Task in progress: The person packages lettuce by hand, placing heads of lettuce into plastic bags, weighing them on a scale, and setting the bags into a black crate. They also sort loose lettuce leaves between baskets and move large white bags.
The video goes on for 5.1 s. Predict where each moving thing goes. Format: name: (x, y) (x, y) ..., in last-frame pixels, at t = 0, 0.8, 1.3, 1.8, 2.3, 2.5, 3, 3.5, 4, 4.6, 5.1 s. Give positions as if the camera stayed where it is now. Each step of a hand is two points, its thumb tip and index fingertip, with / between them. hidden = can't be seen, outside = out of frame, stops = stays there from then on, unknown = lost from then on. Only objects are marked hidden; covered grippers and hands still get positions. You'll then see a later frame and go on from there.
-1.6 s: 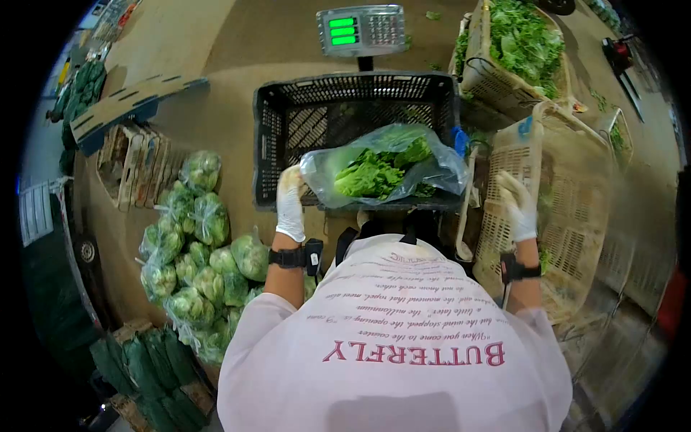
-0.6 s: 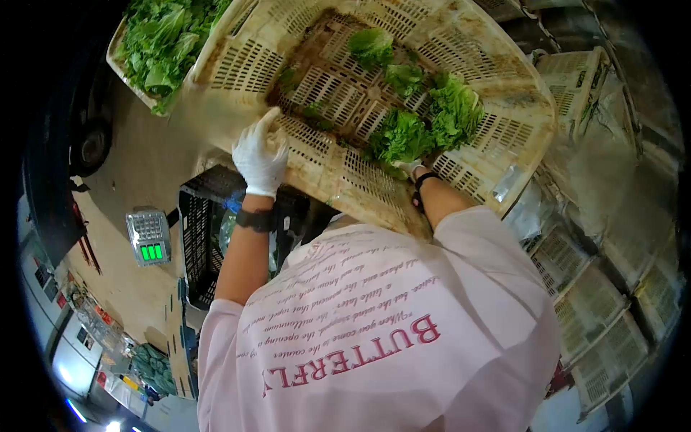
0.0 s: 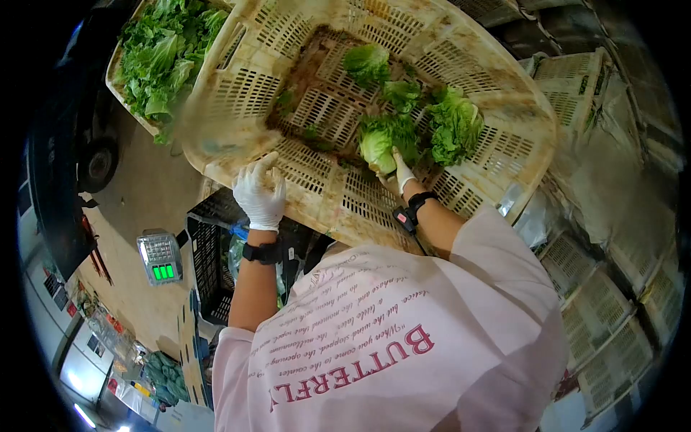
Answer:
dark green lettuce head: (387, 143) (355, 123) (356, 126) (356, 126) (356, 126) (356, 126) (356, 126) (351, 127) (329, 128) (346, 150) (346, 157)
pale green lettuce head: (455, 127) (455, 127) (443, 121) (426, 121) (436, 130) (442, 131) (425, 133) (425, 133) (425, 133) (425, 133) (424, 139)
long leafy lettuce head: hidden hidden hidden hidden hidden hidden hidden hidden hidden (265, 265) (269, 281)
stained cream plastic basket: (367, 113) (370, 109) (373, 108) (374, 109) (366, 114) (363, 113) (363, 123) (348, 127) stops
left hand: (275, 167)/(275, 153) (275, 168)/(275, 153) (274, 169)/(275, 156) (273, 168)/(276, 156) (272, 166)/(275, 156) (273, 168)/(274, 157) (273, 168)/(274, 158) (268, 171)/(269, 157) (238, 280)/(241, 274) (264, 284)/(265, 279) (260, 296)/(261, 292)
right hand: (392, 145)/(384, 156) (361, 134)/(386, 130) (442, 110)/(467, 103) (432, 120)/(448, 108) (445, 104)/(440, 91) (452, 101)/(445, 95) (304, 28)/(296, 35) (356, 137)/(385, 129) (342, 121)/(354, 130) (358, 139)/(386, 135) (415, 111)/(423, 86)

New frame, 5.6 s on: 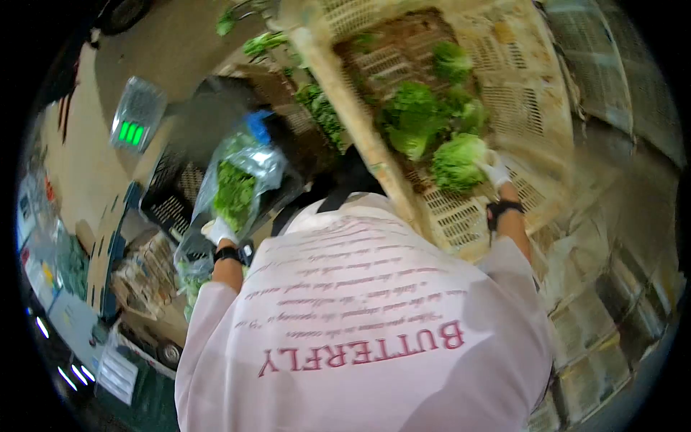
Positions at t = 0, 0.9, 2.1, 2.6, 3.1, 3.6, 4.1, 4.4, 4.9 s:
clear plastic bag of lettuce: (238, 186) (238, 186) (253, 168) (251, 171) (223, 187) (230, 173) stops
pale green lettuce head: (460, 163) (469, 166) (435, 173) stops
long leafy lettuce head: (232, 194) (249, 186) (252, 178) (246, 183) (219, 194) (194, 260) (459, 162) (436, 150) (476, 123)
off-white cover sack: hidden hidden hidden hidden hidden (571, 302) (588, 273) (583, 259) (577, 255)
stained cream plastic basket: (437, 108) (437, 108) (437, 108) (444, 111) (441, 118) (459, 119) (479, 118) stops
left hand: (224, 213)/(222, 214) (236, 216)/(221, 199) (242, 217)/(239, 213) (234, 217)/(229, 208) (206, 233)/(196, 225) (183, 313)/(153, 291) (477, 171)/(466, 162) (449, 147)/(431, 140) (464, 147)/(457, 129)
right hand: (475, 159)/(489, 149) (497, 183)/(514, 173) (433, 182)/(436, 164) (400, 208)/(419, 197) (399, 212)/(417, 203) (409, 219)/(418, 210) (577, 257)/(585, 262) (571, 271)/(570, 268) (395, 307)/(391, 302)

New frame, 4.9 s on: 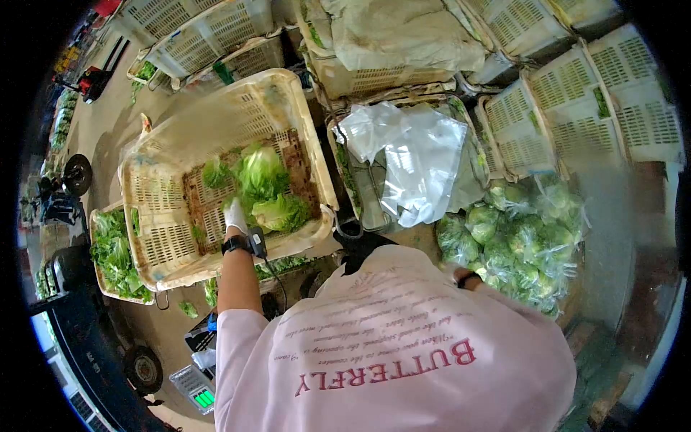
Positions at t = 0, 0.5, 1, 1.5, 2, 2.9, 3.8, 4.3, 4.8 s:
off-white cover sack: (399, 32) (399, 32) (399, 32) (399, 32) (399, 32) (399, 32) (360, 22) (223, 8) (241, 78)
left hand: (238, 196)/(234, 196) (317, 82)/(322, 70) (340, 56)/(330, 47) (338, 51)/(334, 45) (340, 55)/(336, 44) (281, 56)/(272, 35) outside (201, 43)/(191, 39) (316, 40)/(296, 37)
right hand: (435, 267)/(432, 269) (471, 203)/(467, 206) (473, 40)/(479, 41) (500, 39)/(504, 41) (427, 46)/(421, 25) (426, 51)/(418, 35) (396, 8)/outside (430, 92)/(427, 89) (398, 22)/(394, 17)

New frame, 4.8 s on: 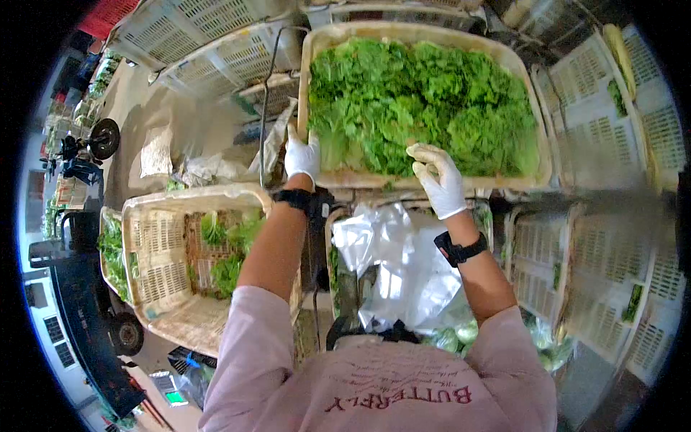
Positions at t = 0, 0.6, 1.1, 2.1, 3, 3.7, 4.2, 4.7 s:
large lettuce head: (373, 67) (361, 58) (355, 66) (425, 144) (228, 402) (176, 411) (213, 391) (212, 408)
left hand: (315, 133)/(293, 122) (313, 130)/(292, 125) (312, 131)/(291, 127) (331, 214)/(329, 191) (243, 422)/(240, 394) (184, 417)/(184, 412) (216, 393)/(223, 387) (213, 411)/(214, 407)
right hand: (417, 163)/(414, 151) (343, 30)/(358, 33) (336, 40)/(352, 38) (462, 185)/(474, 171) (296, 393)/(285, 376) (252, 357)/(246, 342) (253, 347)/(264, 338) (251, 349)/(268, 339)

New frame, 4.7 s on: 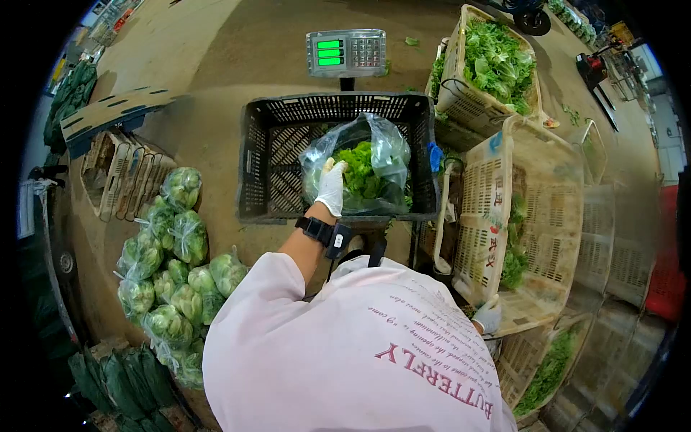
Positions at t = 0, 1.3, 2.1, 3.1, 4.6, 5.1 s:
large lettuce head: (356, 167) (368, 165) (337, 134) (466, 107) (467, 108) (446, 108)
left hand: (341, 160)/(340, 157) (375, 181)/(371, 158) (305, 154)/(292, 138) (418, 111)/(431, 109) (418, 113)/(428, 108) (388, 112)/(391, 117)
right hand: (496, 292)/(495, 302) (502, 291)/(509, 289) (438, 146)/(444, 117) (548, 55)/(556, 49) (525, 84)/(525, 82) (464, 111)/(455, 117)

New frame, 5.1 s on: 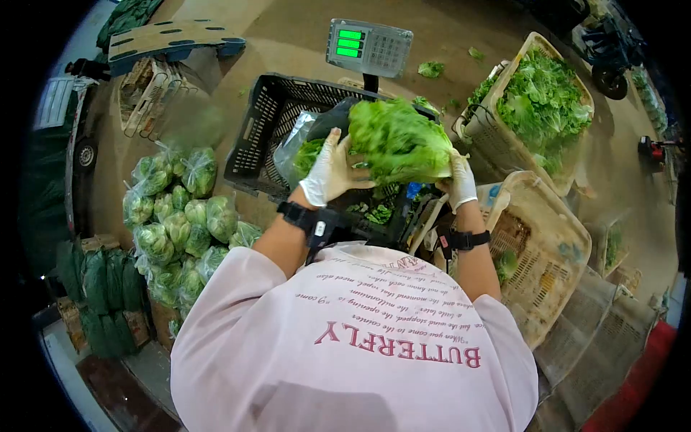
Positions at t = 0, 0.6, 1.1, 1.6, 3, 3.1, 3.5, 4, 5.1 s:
clear plastic bag of lettuce: (311, 146) (311, 146) (311, 154) (327, 177) (334, 183) (330, 186) (325, 187) (322, 190) (293, 202)
large lettuce head: (399, 141) (307, 102) (326, 157) (319, 172) (313, 188) (319, 197) (312, 201) (310, 207) (261, 219)
left hand: (341, 128)/(358, 132) (276, 126)/(285, 125) (268, 152)/(277, 130) (287, 173)/(289, 165) (321, 203)/(320, 193) (314, 189)/(305, 188) (303, 199)/(299, 183) (313, 210)/(307, 185) (221, 187)/(226, 199)
right hand: (451, 146)/(444, 150) (373, 129)/(347, 127) (368, 149)/(381, 161) (375, 186)/(383, 180) (396, 197)/(386, 192) (386, 201)/(378, 198) (369, 219)/(357, 216) (360, 229)/(349, 230) (387, 221)/(364, 198)

